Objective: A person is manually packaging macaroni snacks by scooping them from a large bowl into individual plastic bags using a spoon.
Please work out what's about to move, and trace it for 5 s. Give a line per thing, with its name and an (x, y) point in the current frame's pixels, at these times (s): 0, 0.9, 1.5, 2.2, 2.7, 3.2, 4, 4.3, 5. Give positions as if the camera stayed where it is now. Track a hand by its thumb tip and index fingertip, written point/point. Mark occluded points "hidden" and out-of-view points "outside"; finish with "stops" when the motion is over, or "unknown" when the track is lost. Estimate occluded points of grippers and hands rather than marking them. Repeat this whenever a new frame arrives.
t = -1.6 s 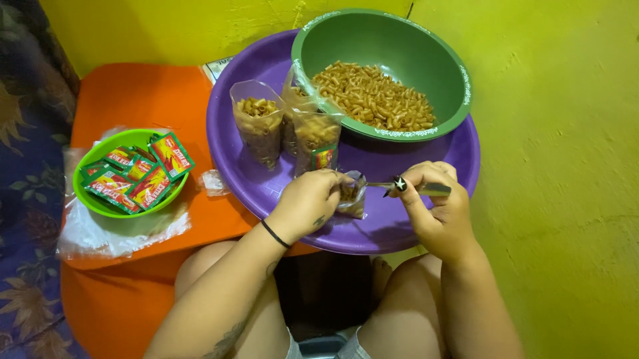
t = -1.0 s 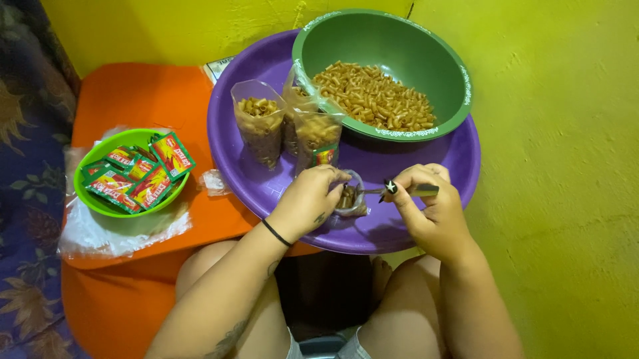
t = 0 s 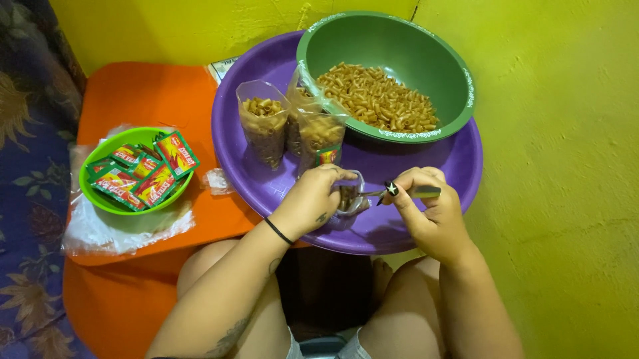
metal spoon: (383, 193) (434, 159) (413, 108) (426, 114) (432, 114) (435, 117) (417, 156) (414, 167) (376, 174)
left hand: (334, 189)/(355, 178) (336, 187)/(356, 174) (339, 190)/(357, 170) (336, 192)/(353, 173) (338, 194)/(356, 174) (338, 200)/(357, 178) (340, 201)/(356, 175) (349, 190)/(363, 168) (344, 188)/(358, 170)
right hand: (390, 187)/(390, 203) (446, 154)/(447, 165) (438, 92)/(424, 103) (452, 97)/(436, 110) (456, 97)/(442, 110) (463, 97)/(449, 108) (443, 125)/(431, 143) (441, 137)/(429, 152) (390, 159)/(386, 163)

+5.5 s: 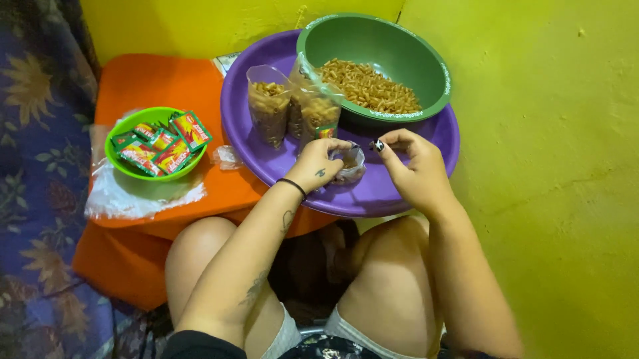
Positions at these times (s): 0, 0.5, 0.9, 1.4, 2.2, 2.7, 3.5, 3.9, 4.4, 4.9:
metal spoon: (369, 149) (362, 125) (403, 136) (386, 145) (383, 145) stops
left hand: (338, 163)/(352, 147) (334, 157)/(346, 142) (344, 158)/(356, 146) (338, 158)/(357, 147) (338, 154)/(356, 148) (337, 158)/(350, 154) (337, 159)/(345, 147) (338, 160)/(354, 152) (340, 155)/(357, 150) (339, 153)/(340, 151)
right hand: (384, 146)/(379, 144) (369, 109)/(371, 114) (421, 123)/(416, 126) (401, 132)/(397, 139) (390, 136)/(386, 138) (387, 134)/(384, 139) (391, 130)/(388, 135) (388, 131)/(385, 137) stops

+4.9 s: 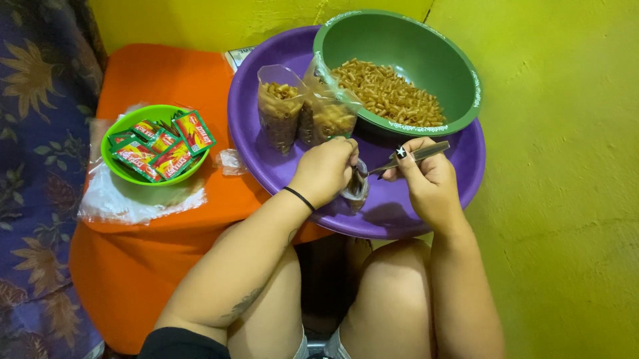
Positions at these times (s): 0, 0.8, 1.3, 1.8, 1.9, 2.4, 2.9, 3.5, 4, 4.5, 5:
small clear plastic bag partly filled with macaroni: (355, 185) (360, 180) (359, 178) (356, 174) (358, 172) (358, 175) (352, 179) (357, 181) stops
left hand: (349, 166)/(350, 165) (345, 165)/(358, 159) (344, 165)/(362, 161) (343, 164)/(361, 153) (343, 165)/(355, 155) (349, 167)/(363, 160) (343, 165)/(359, 162) (345, 165)/(356, 156) (347, 168)/(363, 160) stops
right hand: (403, 151)/(398, 157) (415, 147)/(411, 152) (408, 150)/(403, 153) (406, 148)/(403, 153) (415, 144)/(411, 149) (408, 146)/(404, 151) (403, 148)/(398, 153) (411, 146)/(406, 152) (405, 147)/(401, 151) (403, 150)/(400, 156) (414, 148)/(409, 152)

